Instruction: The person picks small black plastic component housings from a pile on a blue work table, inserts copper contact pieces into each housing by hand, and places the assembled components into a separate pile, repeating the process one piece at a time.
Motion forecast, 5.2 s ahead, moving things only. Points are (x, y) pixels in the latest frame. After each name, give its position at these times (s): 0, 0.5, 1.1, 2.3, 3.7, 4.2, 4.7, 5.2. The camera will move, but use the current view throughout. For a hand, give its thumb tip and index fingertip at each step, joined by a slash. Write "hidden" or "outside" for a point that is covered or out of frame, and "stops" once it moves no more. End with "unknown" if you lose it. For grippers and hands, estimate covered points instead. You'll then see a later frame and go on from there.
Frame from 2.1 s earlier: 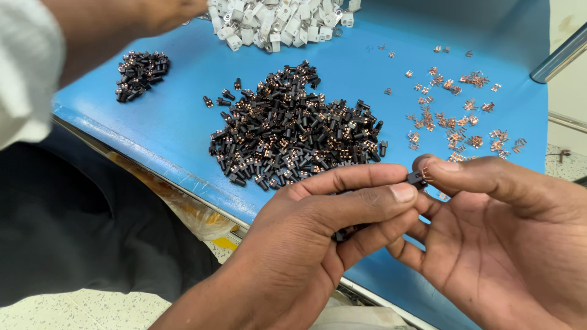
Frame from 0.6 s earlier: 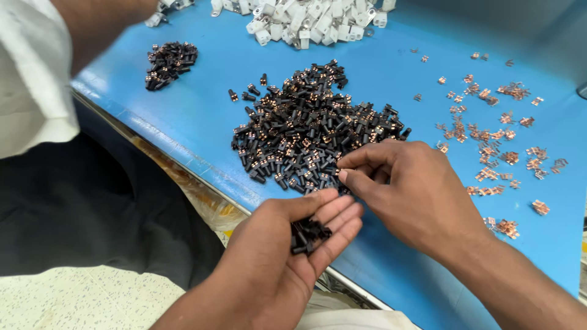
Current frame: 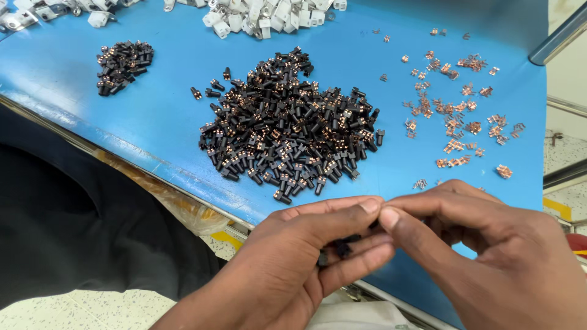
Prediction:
handful of black housings: (338, 248) (326, 243) (342, 253) hidden (326, 260) (330, 250) (340, 246) (342, 240)
black plastic housing: (375, 223) (362, 202) (405, 204) (407, 213) (374, 228) (382, 215) (395, 200) (393, 191)
left hand: (360, 204)/(380, 213) (344, 192)/(357, 208) (383, 200)/(405, 207) (379, 201)/(397, 206) (366, 212)/(371, 232) (370, 197)/(372, 217) (379, 195)/(386, 206) (374, 183)/(386, 198)
right hand: (393, 221)/(387, 202) (394, 220)/(397, 210) (431, 193)/(413, 198) (429, 194)/(415, 195) (425, 202)/(423, 184) (432, 182)/(436, 172) (468, 151)/(453, 152) (461, 144)/(448, 150)

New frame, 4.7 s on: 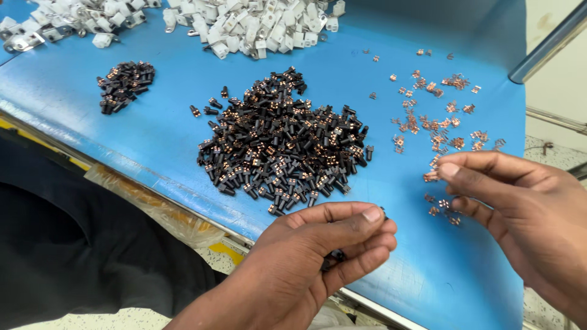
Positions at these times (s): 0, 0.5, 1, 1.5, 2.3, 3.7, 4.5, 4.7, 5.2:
handful of black housings: (332, 258) (334, 253) (341, 245) (329, 250) (327, 225) (322, 227) (299, 245) (297, 235) (319, 250)
black plastic housing: (383, 214) (381, 205) (394, 194) hidden hidden hidden hidden hidden hidden
black plastic housing: hidden hidden hidden hidden (340, 217) (382, 178) (340, 194) (353, 168) (359, 174)
copper contact piece: (436, 165) (435, 163) (402, 191) hidden hidden hidden hidden hidden hidden
copper contact piece: hidden hidden hidden hidden hidden (383, 174) (357, 165) (351, 163) (364, 171)
left hand: (368, 210)/(375, 220) (363, 198)/(375, 212) (372, 183)/(391, 208) (343, 185)/(361, 214) (338, 183)/(364, 184) (360, 173)/(386, 172) (326, 188)/(345, 198) (309, 194)/(331, 198) (339, 204)/(355, 210)
right hand: (452, 165)/(439, 166) (445, 160)/(434, 165) (425, 177)/(395, 192) (375, 202)/(369, 196) (370, 223)/(364, 211) (411, 162)/(392, 165) (364, 200)/(361, 198) (358, 175)/(363, 163) (376, 234)/(371, 216)

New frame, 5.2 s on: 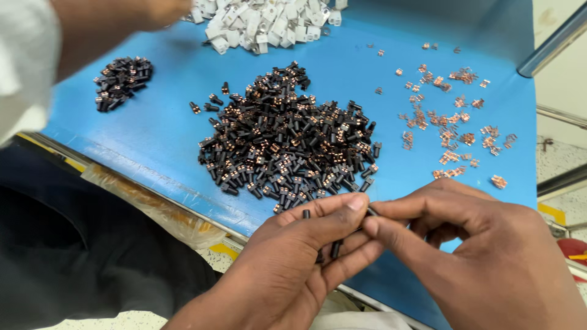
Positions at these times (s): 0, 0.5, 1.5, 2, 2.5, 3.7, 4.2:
handful of black housings: (327, 251) (323, 251) (319, 258) (311, 243) (324, 258) (322, 251) (324, 237)
black plastic housing: (371, 212) (372, 206) (371, 213) (365, 178) hidden hidden hidden
black plastic housing: hidden hidden hidden hidden (375, 206) (389, 198) (367, 168)
left hand: (348, 203)/(363, 209) (354, 197)/(370, 205) (353, 204)/(366, 213) (305, 181)/(358, 197) (354, 202)/(368, 214) (367, 186)/(387, 207) (347, 157)/(364, 174)
right hand: (385, 233)/(379, 214) (434, 193)/(449, 189) (376, 212)/(370, 178) (374, 184)/(368, 164) (387, 209)/(385, 198) (419, 198)/(412, 174) (394, 189)/(387, 152)

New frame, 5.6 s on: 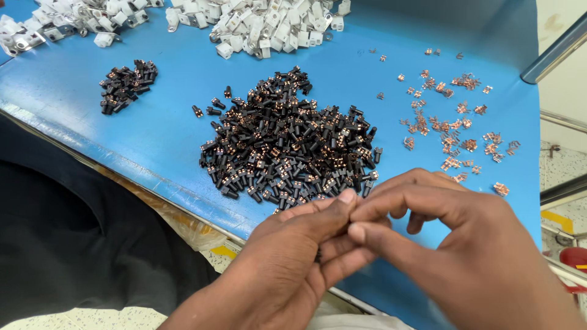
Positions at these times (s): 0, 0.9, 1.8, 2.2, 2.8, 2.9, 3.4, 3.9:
black plastic housing: hidden (379, 190) hidden hidden (392, 214) (402, 232) (369, 206) (371, 197)
copper contact piece: hidden hidden (381, 216) (376, 215) (397, 214) hidden hidden hidden
left hand: (340, 187)/(365, 206) (363, 183)/(372, 189) (355, 200)/(364, 204) (346, 198)/(361, 198) (374, 202)/(389, 235) (382, 217)/(396, 248) (339, 208)/(355, 220) (366, 223)/(382, 245)
right hand: (370, 215)/(364, 204) (410, 179)/(415, 167) (446, 198)/(448, 178) (387, 216)/(394, 206) (431, 217)/(424, 208) (429, 227)/(423, 217) (389, 209)/(388, 202) (410, 184)/(416, 175)

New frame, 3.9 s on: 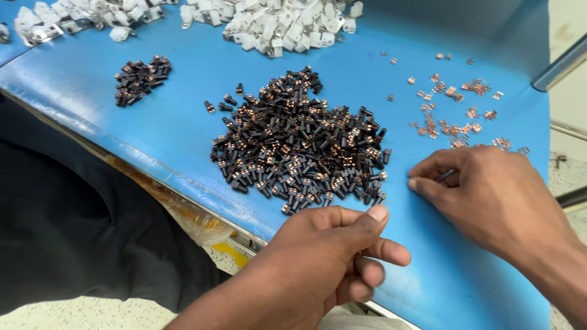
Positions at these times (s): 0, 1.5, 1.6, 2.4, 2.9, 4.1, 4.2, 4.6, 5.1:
black plastic housing: hidden (406, 209) (402, 206) (412, 205) (398, 214) (361, 212) (375, 201) (379, 199) hidden
black plastic housing: hidden hidden hidden hidden hidden hidden (367, 213) (371, 202) (404, 187)
copper contact piece: (424, 165) (424, 165) (424, 165) (424, 165) (424, 165) (424, 165) (424, 165) (414, 160) (432, 174)
left hand: (373, 223)/(388, 245) (385, 202)/(405, 217) (386, 204)/(406, 220) (385, 199)/(408, 217) (376, 204)/(395, 223) (347, 197)/(361, 215) (359, 196)/(358, 216) (358, 186)/(359, 209) (380, 184)/(398, 192)
right hand: (417, 187)/(423, 178) (430, 194)/(405, 197) (431, 194)/(403, 197) (443, 191)/(419, 198) (412, 200)/(388, 192) (377, 228)/(364, 207) (392, 197)/(383, 184) (417, 163)/(432, 167) (460, 164)/(425, 171)

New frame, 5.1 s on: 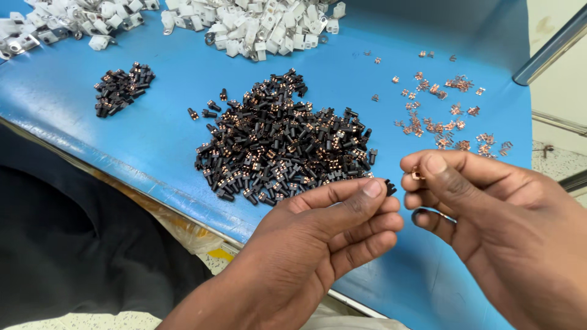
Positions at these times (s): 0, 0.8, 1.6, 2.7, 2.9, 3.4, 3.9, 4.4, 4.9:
black plastic housing: (389, 188) (398, 192) (363, 195) hidden hidden hidden hidden hidden hidden
handful of black housings: hidden hidden hidden hidden hidden hidden outside (370, 225) (321, 202)
copper contact piece: (417, 173) (408, 186) hidden hidden hidden hidden hidden hidden hidden
left hand: (365, 186)/(384, 193) (368, 184)/(393, 198) (337, 189)/(333, 195) (142, 62)/(151, 61) (135, 59)/(142, 58) (192, 6)/(183, 3) outside (364, 172)/(378, 177) (324, 164)/(343, 167)
right hand: (444, 162)/(411, 170) (419, 168)/(389, 170) (398, 219)/(385, 182) (412, 251)/(413, 234) (411, 251)/(408, 239) (412, 243)/(412, 232) (439, 228)/(438, 212) (466, 192)/(455, 184) (394, 313)/(370, 290)

